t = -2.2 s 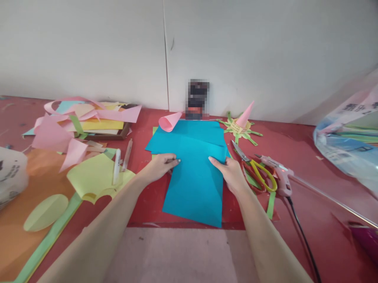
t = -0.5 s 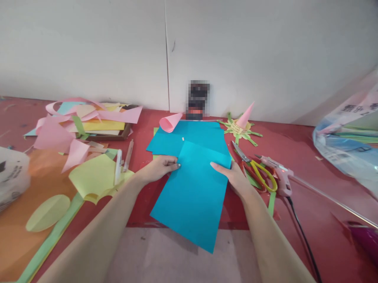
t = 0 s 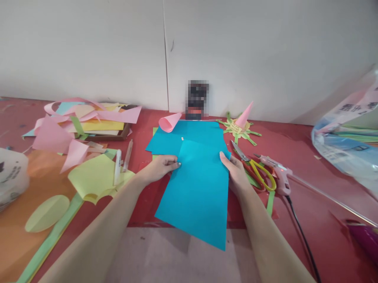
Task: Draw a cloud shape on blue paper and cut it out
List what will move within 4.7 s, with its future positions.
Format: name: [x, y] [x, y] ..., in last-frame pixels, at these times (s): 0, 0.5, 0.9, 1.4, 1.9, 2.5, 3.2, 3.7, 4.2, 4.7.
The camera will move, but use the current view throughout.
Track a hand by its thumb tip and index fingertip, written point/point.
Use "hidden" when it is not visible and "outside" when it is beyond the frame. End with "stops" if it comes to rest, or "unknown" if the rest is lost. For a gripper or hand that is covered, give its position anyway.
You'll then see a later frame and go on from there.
blue paper sheet: [197, 188] [196, 186] [195, 188] [195, 184] [195, 186] [195, 185] [195, 188] [197, 191] [197, 196] [191, 194]
left hand: [182, 164]/[171, 169] [181, 163]/[169, 168] [181, 165]/[170, 169] [181, 163]/[171, 168] [180, 164]/[176, 168] [178, 162]/[178, 156] [178, 155]/[169, 163] [178, 157]/[167, 163] [178, 156]/[173, 163] [173, 152]/[174, 155]
right hand: [222, 154]/[216, 156] [226, 151]/[216, 153] [216, 158]/[214, 154] [223, 152]/[218, 158] [224, 152]/[218, 152] [212, 160]/[224, 168] [214, 156]/[222, 168] [220, 153]/[212, 154] [214, 155]/[220, 166] [213, 155]/[221, 167]

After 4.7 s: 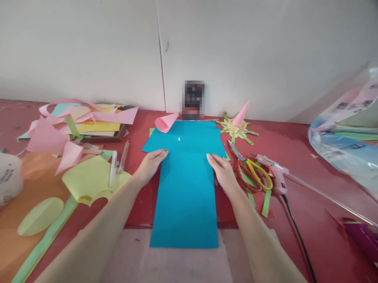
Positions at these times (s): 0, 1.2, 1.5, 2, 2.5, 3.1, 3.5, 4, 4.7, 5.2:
blue paper sheet: [187, 194] [193, 157] [189, 147] [196, 140] [194, 135] [193, 142] [199, 147] [195, 152] [160, 127] [168, 131]
blue paper sheet with a small white mark: [185, 138] [185, 138] [185, 138] [185, 138] [185, 138] [185, 138] [185, 138] [185, 138] [187, 141] [194, 141]
left hand: [169, 152]/[170, 156] [175, 157]/[162, 163] [170, 151]/[156, 158] [176, 156]/[169, 165] [173, 151]/[168, 161] [175, 158]/[171, 166] [176, 161]/[176, 153] [173, 158]/[173, 155] [150, 146]/[148, 143] [152, 145]/[154, 139]
right hand: [208, 155]/[217, 167] [213, 154]/[224, 165] [205, 158]/[217, 170] [209, 156]/[219, 168] [204, 159]/[208, 174] [208, 156]/[214, 173] [211, 155]/[216, 169] [226, 152]/[236, 141] [201, 161]/[194, 167] [209, 157]/[202, 157]

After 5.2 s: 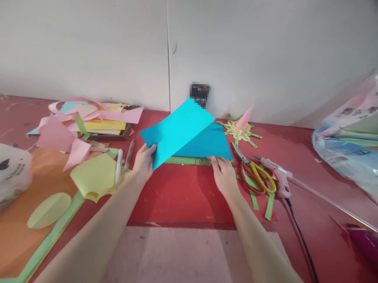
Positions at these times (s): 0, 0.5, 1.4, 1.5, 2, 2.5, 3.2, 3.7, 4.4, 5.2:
blue paper sheet: [175, 131] [197, 166] stops
blue paper sheet with a small white mark: [199, 142] [192, 137] stops
pink pen: [129, 156] [129, 156] [146, 143] [146, 143] [185, 151] [204, 161] [239, 175] [223, 164] [216, 167] [212, 169]
left hand: [158, 144]/[159, 139] [176, 158]/[174, 149] [147, 157]/[157, 150] [148, 156]/[158, 151] [184, 165]/[189, 168] [187, 165]/[195, 166] [197, 189]/[202, 188] [194, 188]/[200, 188] [216, 222]/[217, 198] [217, 214]/[220, 190]
right hand: [213, 158]/[206, 158] [264, 155]/[251, 153] [200, 166]/[203, 181] [200, 166]/[203, 181] [197, 171]/[191, 155] [208, 162]/[205, 156] [228, 157]/[225, 151] [220, 156]/[216, 151] [214, 160]/[211, 155] [208, 162]/[205, 158]

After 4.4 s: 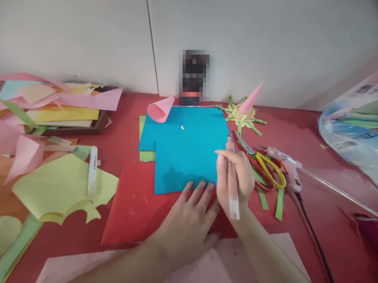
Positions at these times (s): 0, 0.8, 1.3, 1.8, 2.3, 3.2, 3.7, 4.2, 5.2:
blue paper sheet: [189, 165] [189, 165] [192, 160] [192, 158] [184, 152] [189, 156] [189, 156] [192, 158] [195, 163]
pink pen: [232, 178] [224, 181] [227, 176] [236, 174] [245, 173] [240, 172] [242, 175] [240, 176] [230, 174]
left hand: [222, 233]/[221, 201] [222, 221]/[226, 191] [217, 216]/[213, 188] [211, 206]/[205, 182] [184, 182]/[192, 163] [200, 194]/[196, 176] [202, 195]/[205, 178] [207, 203]/[205, 181] [213, 211]/[210, 195]
right hand: [220, 158]/[216, 152] [211, 162]/[208, 156] [217, 157]/[213, 152] unknown

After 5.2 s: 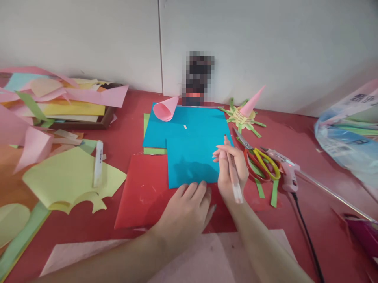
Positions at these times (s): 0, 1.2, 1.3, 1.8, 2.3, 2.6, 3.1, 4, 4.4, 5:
pink pen: [233, 169] [231, 172] [229, 173] [214, 170] [212, 173] [209, 171] stops
left hand: [214, 206]/[210, 191] [212, 205]/[205, 179] [212, 205]/[205, 180] [207, 205]/[200, 186] [202, 205]/[196, 186] [197, 206]/[191, 186] [195, 208]/[191, 189] [194, 206]/[195, 190] stops
right hand: [222, 154]/[217, 148] [217, 158]/[209, 156] [214, 160]/[205, 161] [200, 158]/[192, 162] [194, 167]/[198, 171] [193, 164]/[201, 174] [192, 165]/[198, 174] [194, 162]/[204, 174] [193, 164]/[201, 176] [193, 165]/[201, 176]

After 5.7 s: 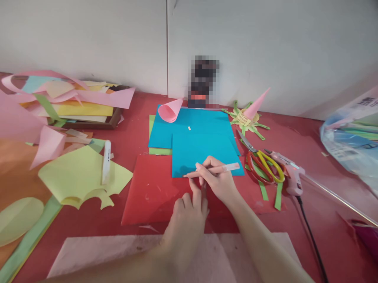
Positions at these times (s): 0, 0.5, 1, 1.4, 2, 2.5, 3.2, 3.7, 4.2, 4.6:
pink pen: [211, 171] [213, 170] [212, 170] [211, 171] [211, 171] [211, 171] [214, 169] [214, 170] [218, 168] [223, 167]
left hand: [197, 206]/[197, 193] [197, 207]/[198, 191] [195, 206]/[198, 192] [195, 206]/[197, 194] [196, 206]/[197, 193] [195, 207]/[198, 192] [195, 206]/[200, 190] [195, 206]/[200, 191] [195, 206]/[202, 188] [195, 207]/[203, 187]
right hand: [198, 164]/[204, 176] [199, 163]/[205, 174] [198, 164]/[205, 175] [198, 165]/[204, 176] [198, 164]/[204, 176] [198, 163]/[207, 174] [200, 160]/[207, 172] [202, 161]/[208, 172] [205, 159]/[210, 170] [209, 157]/[214, 170]

